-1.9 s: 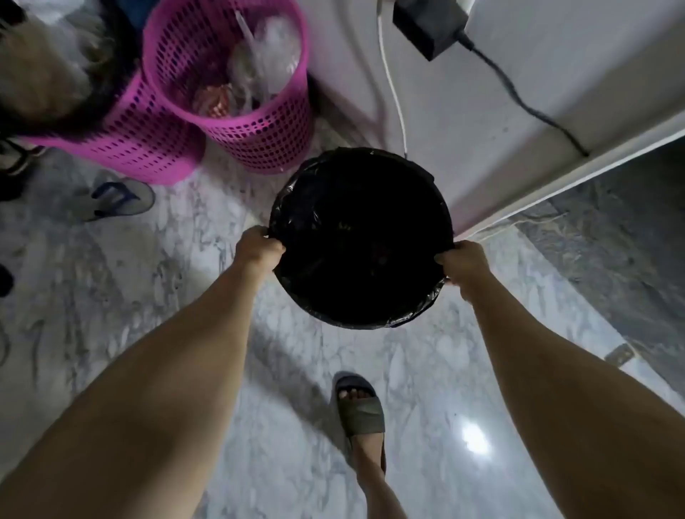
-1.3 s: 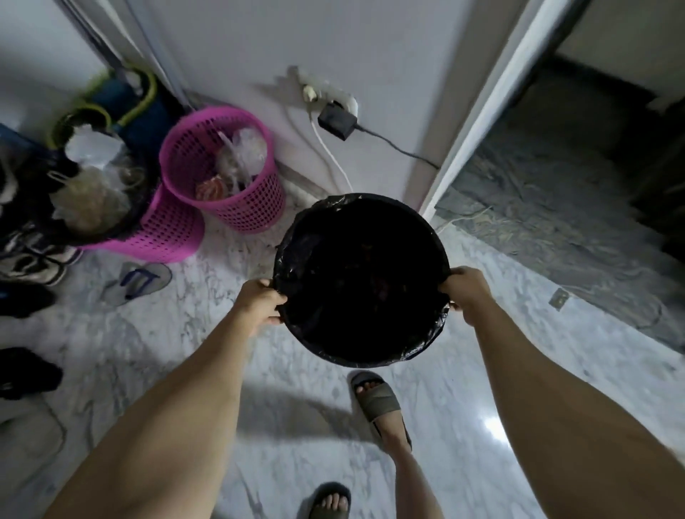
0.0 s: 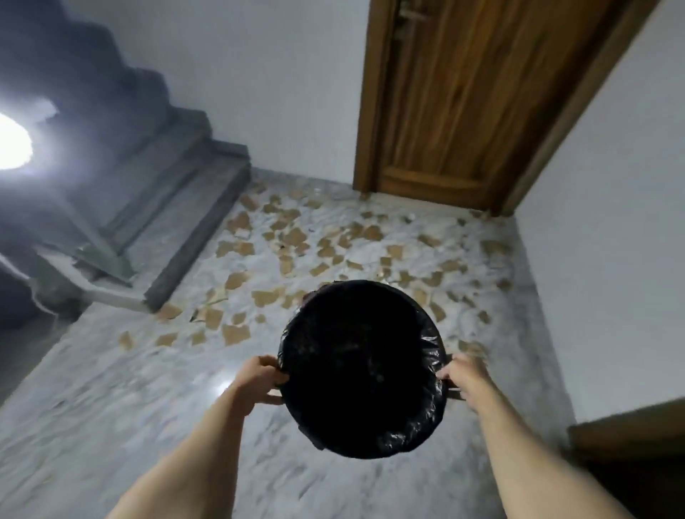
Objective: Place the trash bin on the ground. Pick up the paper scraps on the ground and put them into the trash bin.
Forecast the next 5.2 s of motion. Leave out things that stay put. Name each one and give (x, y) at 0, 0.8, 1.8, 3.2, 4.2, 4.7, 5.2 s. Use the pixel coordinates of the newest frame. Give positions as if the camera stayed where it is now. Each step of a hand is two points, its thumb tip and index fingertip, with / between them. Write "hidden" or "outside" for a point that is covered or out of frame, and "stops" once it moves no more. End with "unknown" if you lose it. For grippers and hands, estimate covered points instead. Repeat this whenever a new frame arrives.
pink trash bin with black liner: (363, 368) (509, 473) (504, 491) (537, 498) stops
bunch of brown cardboard scraps: hidden hidden (463, 394) (417, 379) (408, 364) (401, 351) (414, 351)
bunch of tan and cream cardboard scraps: hidden (523, 367) (523, 367) (476, 398) (458, 381) (457, 367) (450, 359)
left hand: (282, 382)/(284, 378) (496, 398)/(500, 399) (503, 428)/(496, 420) (420, 384)/(416, 375) (414, 369)/(412, 361) (408, 348)/(401, 336) (418, 345)/(415, 339)
right hand: (438, 380)/(440, 367) outside outside (474, 403)/(488, 409) (452, 385)/(461, 386) (452, 373)/(469, 377) (444, 368)/(455, 369)

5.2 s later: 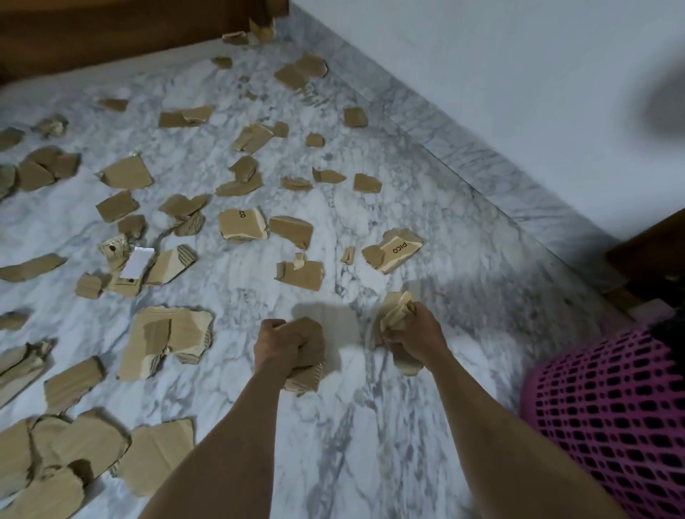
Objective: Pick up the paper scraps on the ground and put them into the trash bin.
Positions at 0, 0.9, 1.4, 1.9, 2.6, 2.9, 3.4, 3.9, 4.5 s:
bunch of brown cardboard scraps: (303, 354) (317, 288) (319, 288) (352, 272) (330, 244) (295, 210) (299, 209) (253, 203) (256, 210)
bunch of tan and cream cardboard scraps: (398, 326) (382, 264) (385, 267) (406, 264) (410, 237) (371, 207) (337, 228) (364, 190) (340, 190)
left hand: (300, 334)/(285, 324) (305, 272)/(289, 263) (312, 279)/(302, 274) (369, 250)/(342, 236) (334, 219)/(316, 231) (283, 202)/(276, 195) (300, 211)/(297, 210) (256, 203)/(242, 208) (261, 211)/(244, 213)
right hand: (382, 334)/(400, 317) (398, 263)/(389, 237) (404, 272)/(400, 246) (422, 268)/(412, 256) (416, 239)/(417, 226) (368, 211)/(375, 198) (328, 223)/(330, 221) (352, 181)/(371, 169) (334, 191)/(338, 180)

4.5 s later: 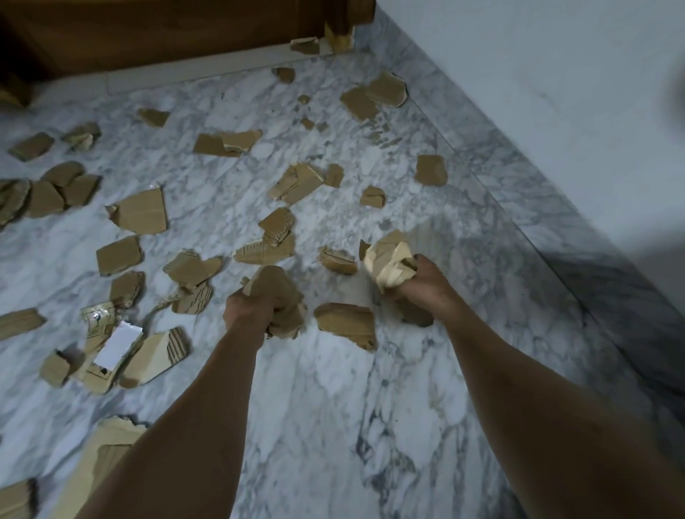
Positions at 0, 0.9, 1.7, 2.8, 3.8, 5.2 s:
bunch of brown cardboard scraps: (275, 301) (279, 261) (288, 265) (290, 225) (314, 186) (374, 171)
bunch of tan and cream cardboard scraps: (393, 270) (361, 258) (375, 240) (386, 195) (401, 167) (403, 158)
left hand: (281, 304)/(260, 297) (281, 263)/(269, 243) (289, 246)/(275, 256) (278, 226)/(276, 223) (312, 175)/(303, 179) (384, 150)/(365, 159)
right hand: (383, 292)/(393, 270) (366, 274)/(374, 251) (385, 258)/(387, 244) (382, 219)/(388, 205) (389, 180)/(399, 170) (387, 167)/(407, 159)

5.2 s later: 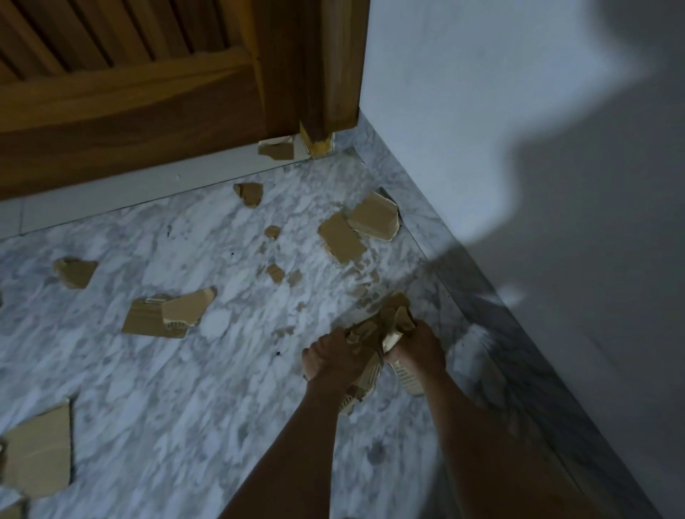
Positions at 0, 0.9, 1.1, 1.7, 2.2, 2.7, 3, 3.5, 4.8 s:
bunch of brown cardboard scraps: (360, 364) (283, 270) (292, 273) (295, 273) (289, 282) (172, 295) (178, 305) (181, 303) (197, 246)
bunch of tan and cream cardboard scraps: (398, 334) (351, 248) (338, 242) (347, 218) (353, 228) (261, 234) (258, 237) (253, 238) (247, 194)
left hand: (372, 340)/(348, 336) (292, 273)/(272, 263) (299, 275)/(267, 260) (307, 270)/(269, 259) (299, 277)/(271, 269) (186, 282)/(151, 300) (185, 295)/(141, 313) (190, 292)/(137, 308) (205, 242)/(203, 241)
right hand: (377, 354)/(402, 329) (334, 270)/(345, 241) (328, 267)/(339, 242) (340, 234)/(362, 212) (363, 229)/(376, 205) (265, 249)/(262, 220) (264, 252)/(265, 220) (266, 259)/(262, 217) (244, 206)/(246, 185)

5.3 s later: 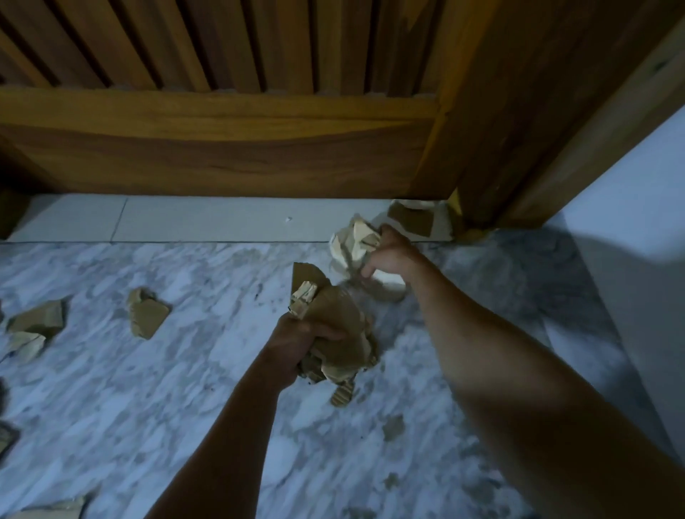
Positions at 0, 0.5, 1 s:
bunch of brown cardboard scraps: (332, 326) (350, 320) (350, 318)
bunch of tan and cream cardboard scraps: (363, 256) (403, 251) (393, 259)
left hand: (344, 338)/(340, 321) (360, 328)/(350, 308) (363, 322)/(352, 306)
right hand: (364, 276)/(375, 241) (405, 274)/(418, 232) (409, 286)/(397, 226)

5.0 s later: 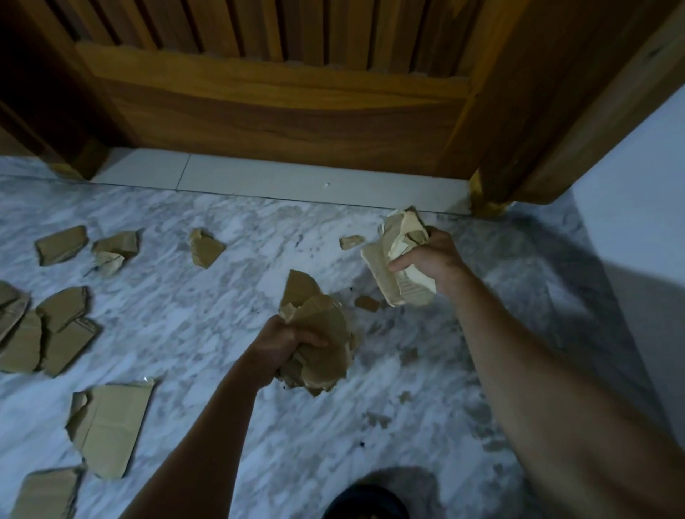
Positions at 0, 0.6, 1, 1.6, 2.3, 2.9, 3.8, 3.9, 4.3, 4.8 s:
bunch of brown cardboard scraps: (316, 336) (370, 327) (371, 328) (334, 322) (294, 329) (313, 349) (296, 348) (305, 347) (309, 366) (254, 382)
bunch of tan and cream cardboard scraps: (399, 258) (434, 305) (426, 289) (374, 228) (363, 267) (421, 336) (460, 302) (449, 327) (416, 352) (363, 334)
left hand: (331, 345)/(326, 325) (377, 338)/(369, 309) (375, 333)/(359, 303) (345, 327)/(334, 300) (306, 342)/(303, 320) (332, 355)/(315, 343) (315, 360)/(303, 341) (324, 362)/(312, 340) (325, 382)/(316, 359) (270, 388)/(267, 359)
right hand: (385, 268)/(399, 244) (416, 314)/(423, 299) (411, 293)/(420, 278) (362, 241)/(372, 217) (359, 286)/(363, 259) (417, 353)/(421, 312) (442, 311)/(449, 295) (431, 340)/(435, 307) (408, 372)/(413, 333) (354, 354)/(356, 324)

